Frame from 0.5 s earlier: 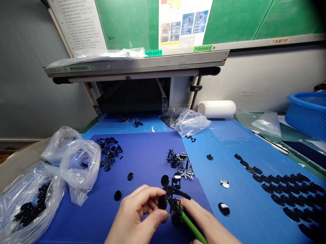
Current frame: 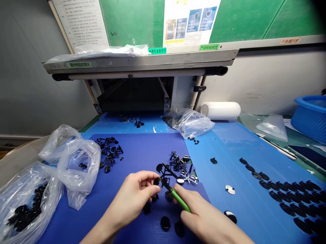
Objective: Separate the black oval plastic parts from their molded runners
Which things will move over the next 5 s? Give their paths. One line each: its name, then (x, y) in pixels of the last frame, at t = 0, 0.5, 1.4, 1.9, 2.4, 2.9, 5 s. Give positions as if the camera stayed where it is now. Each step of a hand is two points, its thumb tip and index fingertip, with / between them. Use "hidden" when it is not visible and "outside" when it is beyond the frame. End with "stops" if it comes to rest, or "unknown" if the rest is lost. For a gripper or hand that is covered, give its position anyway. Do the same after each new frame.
green-handled cutters: (176, 195) (176, 179) (199, 189) (211, 193) (222, 188) (200, 161) hidden
black plastic runner: (167, 176) (166, 165) (166, 165) (166, 165) (166, 165) (180, 160) hidden
black oval plastic part: (156, 182) (155, 188) hidden hidden hidden hidden hidden
bunch of empty black runners: (181, 166) (181, 166) (181, 166) (181, 166) (181, 166) (195, 162) hidden
black runner with oval parts: hidden hidden hidden hidden hidden (142, 121) (161, 137)
left hand: (160, 188)/(162, 181) (156, 193)/(159, 186) unknown
right hand: (189, 214)/(177, 209) (169, 193)/(169, 191) (186, 200)/(188, 199) (198, 206)/(199, 209) (208, 195)/(207, 191) (191, 159)/(188, 159) (182, 155)/(181, 147)

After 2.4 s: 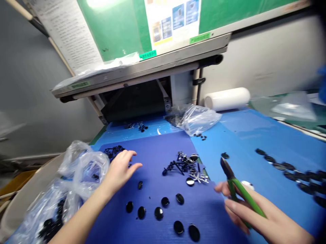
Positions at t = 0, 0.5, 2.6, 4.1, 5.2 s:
green-handled cutters: (235, 186) (208, 159) hidden (198, 187) (198, 187)
black plastic runner: (172, 167) (187, 160) hidden hidden hidden
black runner with oval parts: hidden (144, 125) (166, 138) (182, 223) outside
black runner with oval parts: hidden hidden hidden (232, 232) outside
left hand: (142, 163)/(138, 155) (197, 168)/(194, 156) (168, 131)/(167, 132) (167, 208)/(173, 213) (179, 237)/outside
right hand: (220, 196)/(221, 191) (199, 157)/(196, 158) (189, 155)/(187, 146) (239, 205)/(228, 212) outside

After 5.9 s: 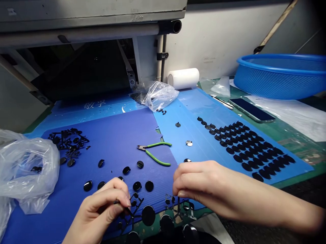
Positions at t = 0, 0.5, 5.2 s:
black runner with oval parts: (178, 217) (181, 216) (188, 225)
right hand: (182, 192)/(176, 200) (184, 199)/(176, 206) (194, 218)/(193, 216)

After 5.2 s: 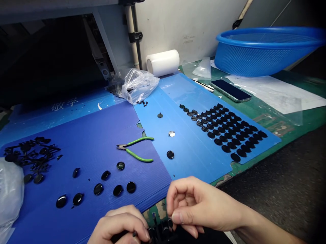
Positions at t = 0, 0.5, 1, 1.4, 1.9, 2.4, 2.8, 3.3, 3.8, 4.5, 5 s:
black runner with oval parts: hidden hidden (150, 238) (146, 242) outside outside outside outside outside outside outside
black runner with oval parts: (165, 227) (165, 227) (165, 230) (164, 229) (162, 230) (160, 233) (167, 228) (171, 235) (172, 235) (171, 237) (174, 236)
right hand: (171, 220)/(172, 214) (171, 219)/(172, 214) (170, 220)/(172, 214) (170, 216)/(171, 212) (166, 212)/(169, 210) (166, 221)/(162, 206) (170, 214)/(171, 208) (174, 220)/(175, 214) (174, 223)/(175, 217) (175, 226)/(176, 215) (181, 237)/(175, 214)

